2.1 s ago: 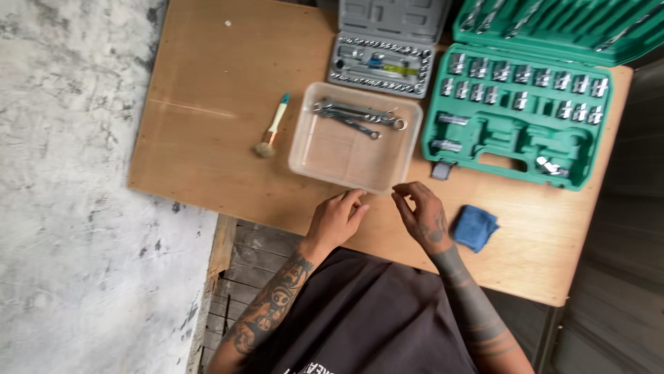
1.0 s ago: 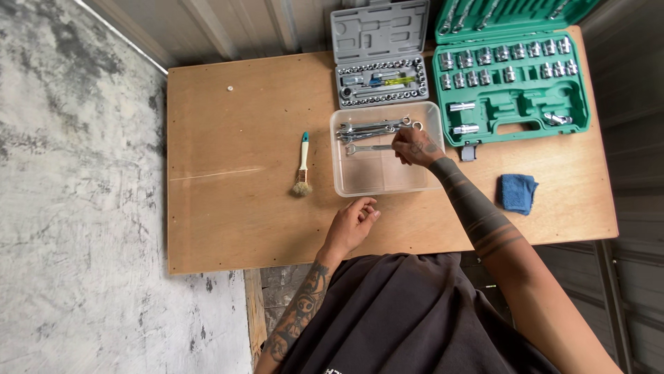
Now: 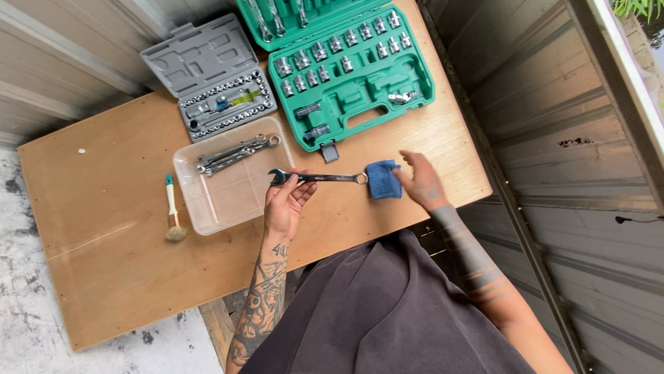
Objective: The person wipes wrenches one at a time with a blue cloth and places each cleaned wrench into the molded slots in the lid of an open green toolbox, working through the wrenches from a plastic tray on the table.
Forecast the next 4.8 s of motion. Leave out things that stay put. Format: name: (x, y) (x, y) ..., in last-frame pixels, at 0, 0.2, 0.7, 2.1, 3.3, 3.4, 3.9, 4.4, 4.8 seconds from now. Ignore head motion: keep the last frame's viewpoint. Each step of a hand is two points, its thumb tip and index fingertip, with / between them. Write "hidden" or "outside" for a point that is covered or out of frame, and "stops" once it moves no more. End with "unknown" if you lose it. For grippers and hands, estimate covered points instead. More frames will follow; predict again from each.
silver combination wrench: (320, 178) (327, 169) (339, 169) (294, 202) (355, 163) (371, 160) (386, 129) stops
blue cloth: (383, 180) (378, 179) (380, 150) (333, 209) (391, 183) (397, 187) (412, 159) (414, 145) (402, 152)
left hand: (293, 175)/(299, 170) (303, 176)/(308, 170) (321, 187)/(322, 180) (279, 199)/(288, 197) (333, 149)/(337, 146) (350, 144)/(352, 140) (368, 111)/(371, 112) (357, 112)/(362, 110) (369, 103)/(373, 104)
right hand: (386, 165)/(396, 140) (366, 201)/(369, 155) (386, 154)/(377, 131) (326, 215)/(322, 210) (391, 186)/(375, 171) (396, 186)/(389, 188) (410, 154)/(406, 164) (411, 144)/(414, 149) (407, 154)/(390, 141)

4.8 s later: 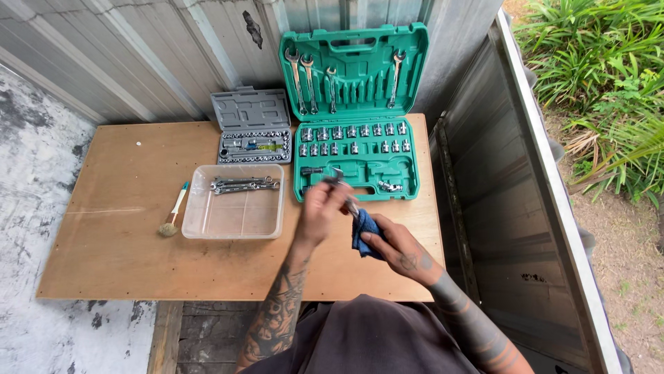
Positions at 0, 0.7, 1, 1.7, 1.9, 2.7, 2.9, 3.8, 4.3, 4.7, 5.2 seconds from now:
silver combination wrench: (351, 207) (398, 188) (376, 205) (349, 215) (317, 201) (264, 191) (261, 191) (253, 194) (251, 181) (259, 174) (304, 188)
blue cloth: (365, 234) (389, 199) (396, 178) (356, 187) (319, 175) (274, 160) (280, 162) (261, 165) (241, 176) (248, 185) (294, 199)
left hand: (345, 186)/(351, 188) (373, 233)/(370, 239) (360, 242)/(362, 243) (343, 249)/(345, 251) (313, 232)/(316, 234) (259, 220)/(259, 226) (250, 219)/(254, 234) (251, 222)/(256, 227) (248, 215)/(254, 216) (254, 214)/(261, 217) (280, 227)/(286, 215)
right hand: (365, 236)/(358, 222) (402, 184)/(394, 181) (401, 173)/(395, 167) (364, 167)/(347, 176) (322, 171)/(307, 176) (288, 138)/(268, 151) (293, 134)/(269, 146) (267, 154)/(254, 153) (250, 163)/(241, 166) (264, 163)/(254, 165) (299, 193)/(290, 196)

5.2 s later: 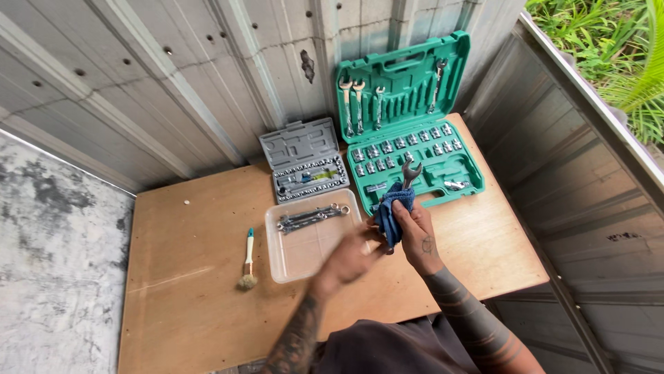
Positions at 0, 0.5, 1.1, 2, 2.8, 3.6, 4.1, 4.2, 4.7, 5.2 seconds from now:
silver combination wrench: (399, 199) (360, 219) (400, 198) (426, 207) (478, 188) (463, 185) (455, 179) (454, 175) (403, 205) (336, 222)
blue cloth: (392, 212) (393, 258) (444, 242) (454, 245) (498, 150) (491, 156) (453, 194) (453, 190) (432, 233) (402, 221)
left hand: (381, 244)/(381, 231) (345, 186)/(357, 185) (372, 164)/(382, 162) (389, 158)/(407, 172) (469, 223)/(469, 224) (452, 216)/(446, 203) (453, 221)/(446, 212) (450, 218)/(442, 208) (389, 185)/(397, 181) (301, 210)/(313, 200)
right hand: (398, 204)/(385, 210) (391, 257)/(379, 252) (443, 238)/(425, 236) (459, 249)/(441, 228) (497, 145)/(483, 142) (495, 155)/(483, 142) (462, 179)/(442, 182) (457, 180)/(439, 188) (431, 228)/(420, 231) (402, 219)/(388, 217)

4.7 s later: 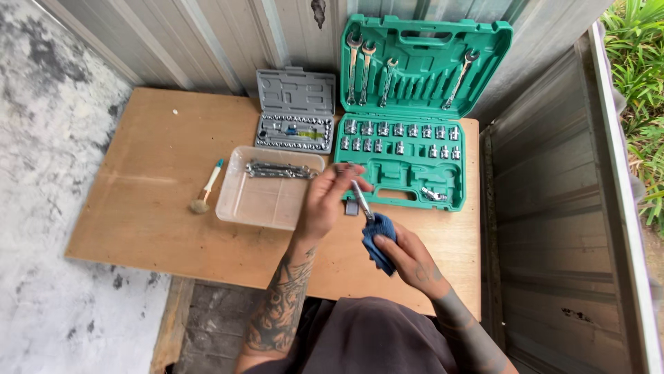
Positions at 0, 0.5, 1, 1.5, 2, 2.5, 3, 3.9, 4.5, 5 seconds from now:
silver combination wrench: (362, 203) (288, 193) (286, 203) (281, 200) (336, 206) (336, 209) (352, 193) (296, 204) (316, 258) (380, 253)
blue cloth: (380, 242) (353, 218) (296, 246) (294, 236) (357, 181) (363, 185) (339, 208) (307, 254) (319, 258) (417, 239)
left hand: (353, 177)/(367, 176) (256, 168)/(274, 162) (269, 176)/(289, 179) (268, 165)/(290, 178) (325, 232)/(334, 238) (325, 230)/(319, 230) (323, 233)/(325, 221) (288, 170)/(297, 162) (316, 224)/(337, 224) (357, 272)/(362, 265)
right hand: (380, 237)/(370, 235) (352, 216)/(342, 208) (290, 234)/(285, 244) (292, 224)/(292, 223) (373, 169)/(357, 166) (375, 174)/(367, 163) (349, 197)/(340, 193) (300, 249)/(302, 241) (320, 244)/(319, 235) (433, 236)/(424, 222)

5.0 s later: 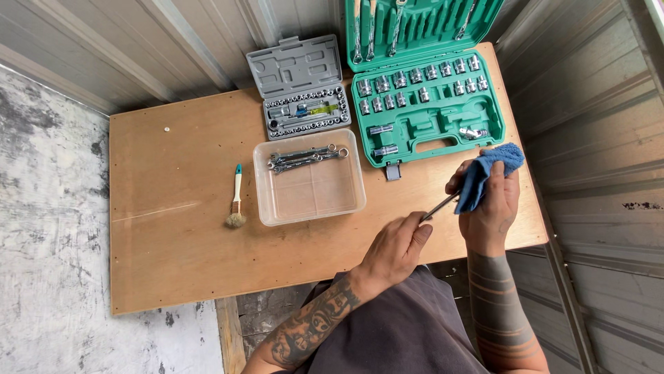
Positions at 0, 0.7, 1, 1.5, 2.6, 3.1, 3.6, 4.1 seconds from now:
silver combination wrench: (447, 201) (489, 197) (488, 186) (443, 175) (422, 161) (422, 139) (452, 79) (448, 39)
blue cloth: (486, 173) (532, 170) (488, 197) (462, 215) (458, 207) stops
left hand: (428, 227)/(427, 219) (457, 227)/(447, 241) (479, 223)/(473, 236) (435, 148)/(439, 153) (398, 123)/(401, 128) (424, 107)/(420, 102) (420, 112)/(412, 85) (444, 88)/(442, 49)
right hand: (505, 164)/(488, 154) (556, 163)/(522, 160) (493, 186)/(479, 185) (458, 206)/(449, 208) (438, 179)/(425, 165) (428, 166)/(424, 165) (451, 107)/(451, 101) (446, 61)/(446, 56)

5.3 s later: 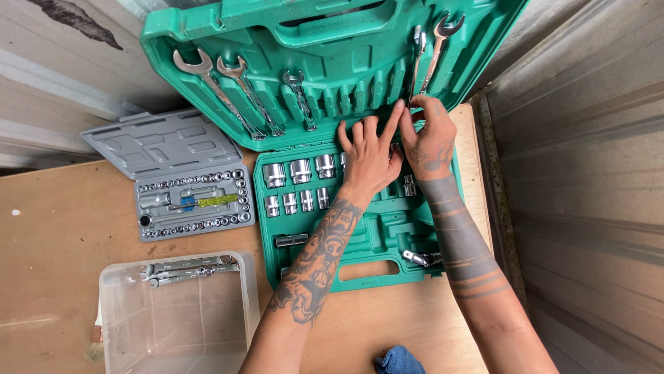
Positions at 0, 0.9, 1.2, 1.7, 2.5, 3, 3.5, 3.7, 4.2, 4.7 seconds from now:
silver combination wrench: (414, 72) (408, 73) (406, 75) (410, 73) (409, 67) (408, 69) (407, 71) (407, 70) (399, 52) (399, 52)
left hand: (396, 145)/(404, 95) (394, 145)/(405, 94) (393, 145)/(408, 92) (398, 142)/(407, 87) (403, 136)/(409, 81) (406, 143)/(403, 84) (413, 140)/(402, 80) (409, 139)/(403, 80) (330, 232)/(326, 203) (199, 342)/(186, 322)
right hand: (404, 106)/(414, 97) (398, 104)/(410, 90) (407, 101)/(409, 92) (449, 65)/(557, 19) (424, 48)/outside (427, 49)/outside (422, 45)/outside (420, 46)/outside (431, 158)/(477, 114) (274, 285)/(274, 276)

